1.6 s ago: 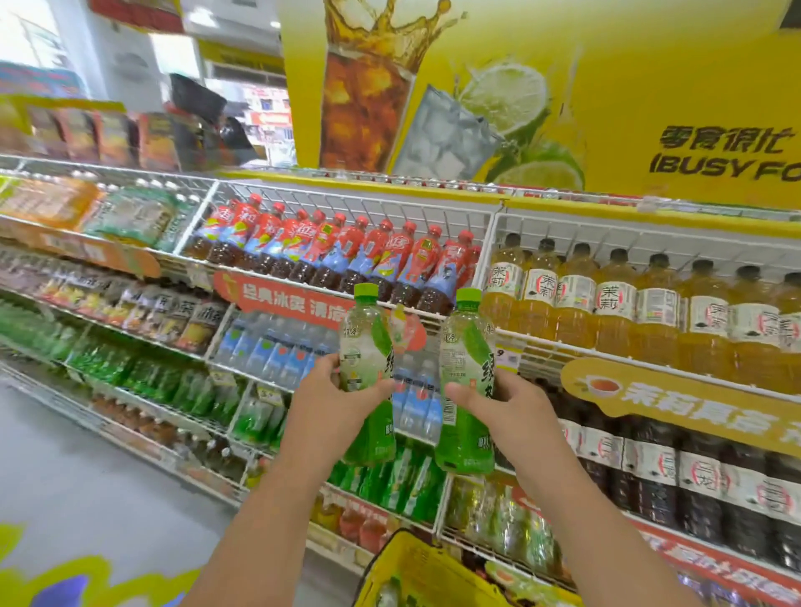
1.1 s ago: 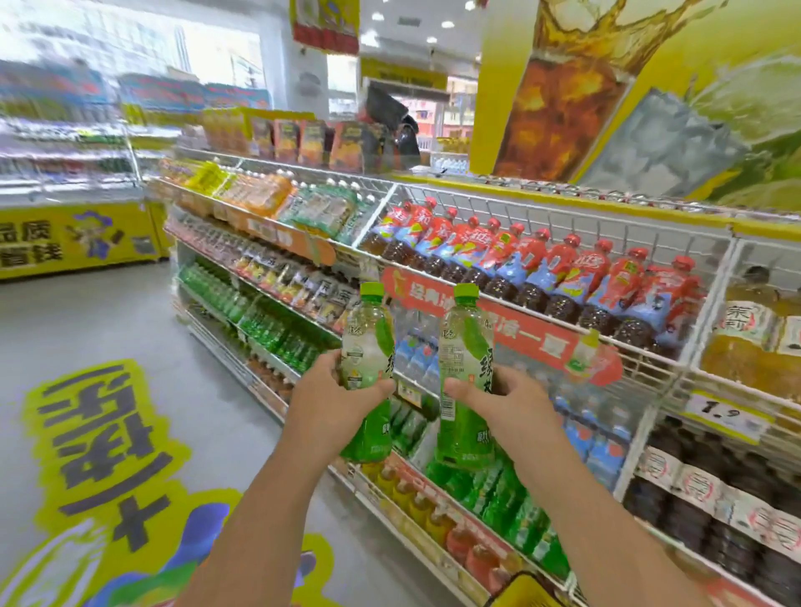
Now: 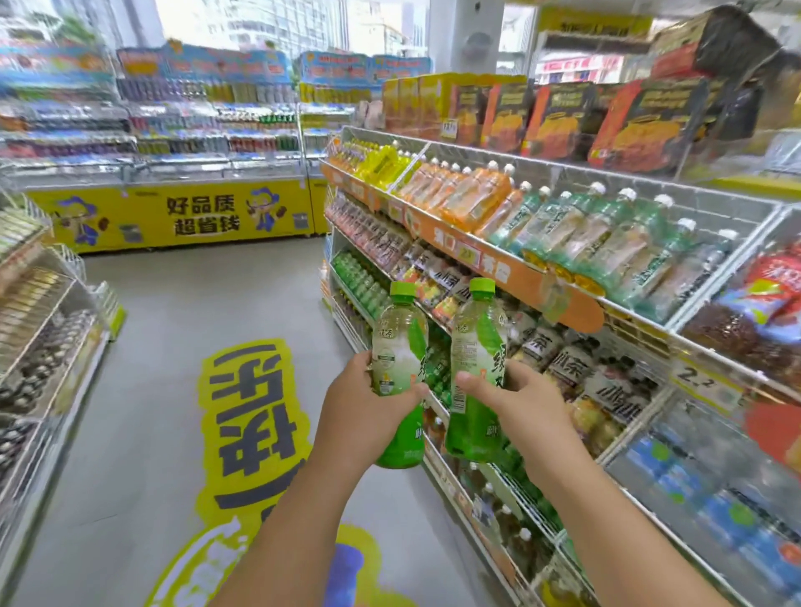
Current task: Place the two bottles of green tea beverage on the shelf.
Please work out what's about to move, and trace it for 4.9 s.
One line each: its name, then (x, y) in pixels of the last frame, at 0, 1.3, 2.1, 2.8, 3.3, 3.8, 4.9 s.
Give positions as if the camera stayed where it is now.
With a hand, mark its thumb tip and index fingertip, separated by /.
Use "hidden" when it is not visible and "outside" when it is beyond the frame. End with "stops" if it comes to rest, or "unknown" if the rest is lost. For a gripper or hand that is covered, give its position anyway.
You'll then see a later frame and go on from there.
green tea bottle: (399, 373) (473, 339) (486, 434) (526, 444) (532, 448) (534, 457) (519, 439)
green tea bottle: (478, 370) (501, 358) (507, 459) (547, 471) (549, 473) (551, 474) (532, 452)
left hand: (426, 387)/(397, 364) (478, 351)/(477, 337) (488, 446)/(490, 430) (530, 456)/(520, 451) (537, 463)/(524, 442) (533, 465)/(527, 443) (511, 448)/(525, 425)
right hand: (463, 372)/(477, 369) (485, 344)/(516, 357) (496, 455)/(504, 458) (536, 458)/(564, 481) (539, 463)/(565, 483) (540, 471)/(567, 485) (521, 457)/(546, 450)

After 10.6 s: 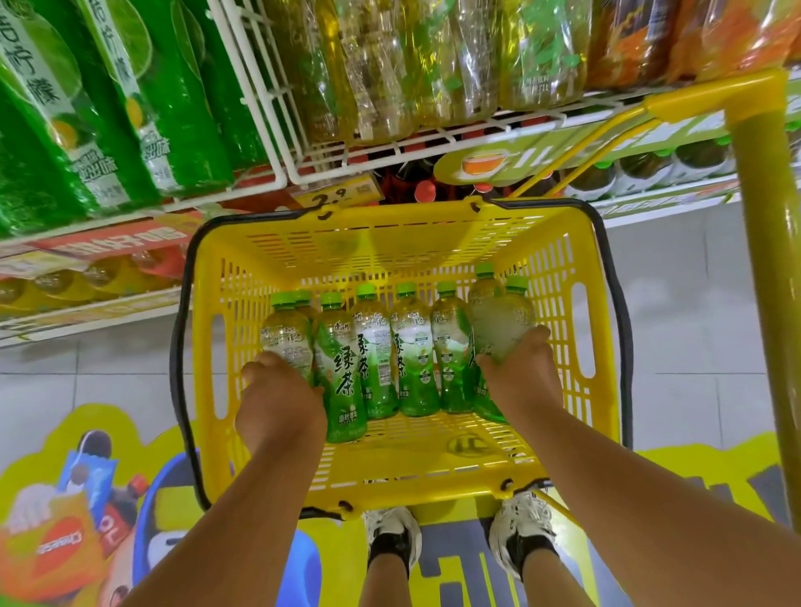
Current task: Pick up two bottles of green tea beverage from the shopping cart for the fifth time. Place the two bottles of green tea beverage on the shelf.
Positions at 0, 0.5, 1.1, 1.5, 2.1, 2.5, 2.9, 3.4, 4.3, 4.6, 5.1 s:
green tea bottle: (288, 350) (296, 353) (251, 345) hidden hidden hidden hidden hidden hidden hidden hidden
green tea bottle: (507, 343) (502, 345) (546, 353) hidden hidden hidden hidden hidden hidden hidden hidden
left hand: (323, 389)/(267, 368) (322, 379)/(276, 361) (302, 383)/(227, 317) unknown
right hand: (481, 358)/(530, 338) (478, 355)/(516, 334) (505, 373)/(549, 304) unknown

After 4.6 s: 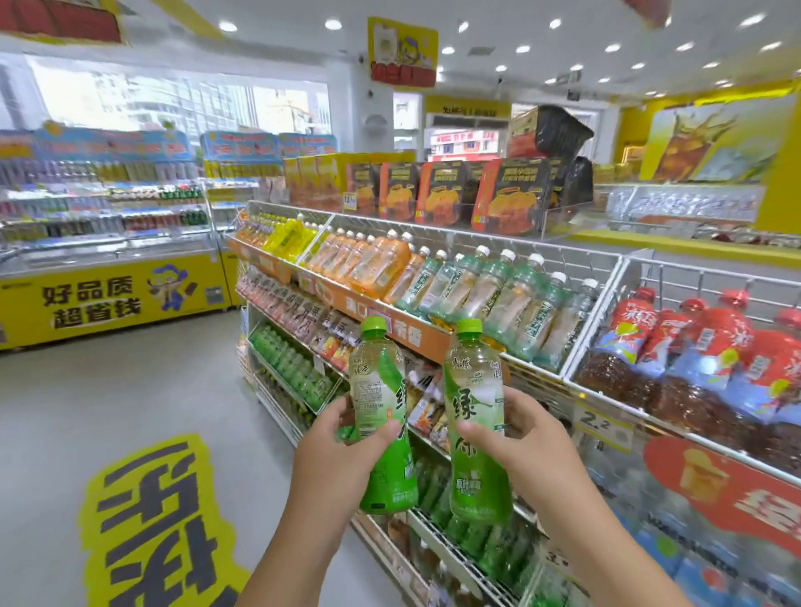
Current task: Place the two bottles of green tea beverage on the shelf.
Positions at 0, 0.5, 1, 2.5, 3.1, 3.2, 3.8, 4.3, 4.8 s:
green tea bottle: (380, 414) (377, 334) (412, 339) (438, 525) (447, 520) (448, 520) (451, 518) (455, 514) (489, 528)
green tea bottle: (476, 419) (431, 352) (452, 353) (470, 562) (519, 543) (520, 547) (522, 549) (505, 539) (505, 539)
left hand: (393, 425)/(369, 399) (384, 335)/(374, 307) (415, 342)/(415, 312) (434, 537)/(441, 518) (445, 532)/(451, 515) (444, 532)/(452, 515) (448, 529)/(454, 511) (455, 528)/(458, 508) (445, 531)/(451, 501)
right hand: (451, 424)/(472, 387) (419, 352)/(444, 337) (441, 348)/(469, 334) (458, 559)/(475, 552) (508, 539)/(523, 540) (509, 541)/(527, 542) (502, 542)/(530, 551) (448, 505)/(464, 510) (479, 517)/(500, 524)

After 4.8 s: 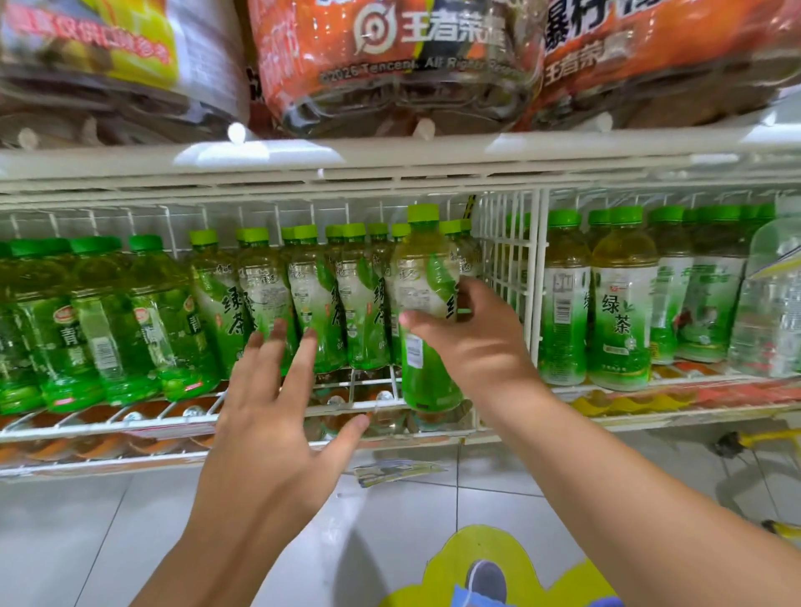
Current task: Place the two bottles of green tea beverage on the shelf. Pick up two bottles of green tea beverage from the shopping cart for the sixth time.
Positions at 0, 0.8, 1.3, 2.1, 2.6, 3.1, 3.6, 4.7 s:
green tea bottle: (427, 309) (482, 295) (484, 295) (490, 306) (490, 306) (490, 306) hidden hidden
left hand: (364, 413)/(311, 332) (349, 432)/(303, 343) (336, 450)/(294, 367) (322, 444)/(278, 353) outside/(207, 475) unknown
right hand: (401, 308)/(434, 283) (459, 298)/(507, 276) (474, 317)/(520, 267) (465, 351)/(499, 292) (501, 567)/(530, 365) unknown

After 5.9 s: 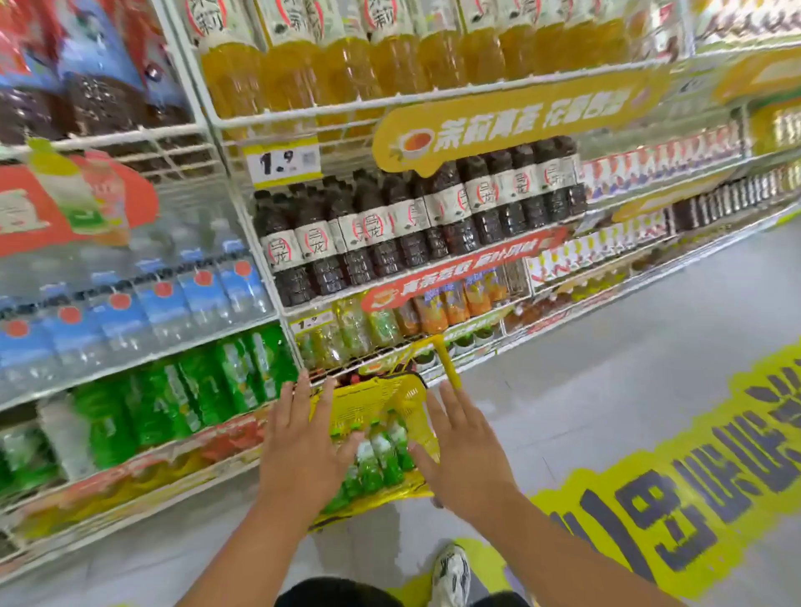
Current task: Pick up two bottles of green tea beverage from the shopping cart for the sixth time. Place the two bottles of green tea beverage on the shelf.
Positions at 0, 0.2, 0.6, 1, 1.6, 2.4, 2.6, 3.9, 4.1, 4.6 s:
green tea bottle: hidden (329, 465) (329, 465) (329, 465) (329, 465) (330, 469) (335, 462) (339, 389) (358, 382) (437, 429)
green tea bottle: (386, 454) (386, 454) (386, 454) (386, 454) (386, 454) (385, 459) (386, 460) (448, 373) (468, 366) (545, 362)
left hand: (359, 426)/(325, 378) (357, 429)/(315, 395) (345, 436)/(312, 412) (347, 457)/(318, 436) (347, 460)/(313, 445) (343, 471)/(322, 469) (346, 462)/(327, 456) (361, 379)/(297, 352) (381, 371)/(337, 341) (453, 403)/(399, 389)
right hand: (418, 436)/(430, 383) (406, 420)/(416, 375) (377, 425)/(388, 392) (371, 439)/(381, 411) (362, 435)/(376, 411) (373, 454)/(377, 428) (374, 455)/(377, 441) (437, 345)/(431, 339) (455, 333)/(445, 322) (527, 329)/(504, 318)

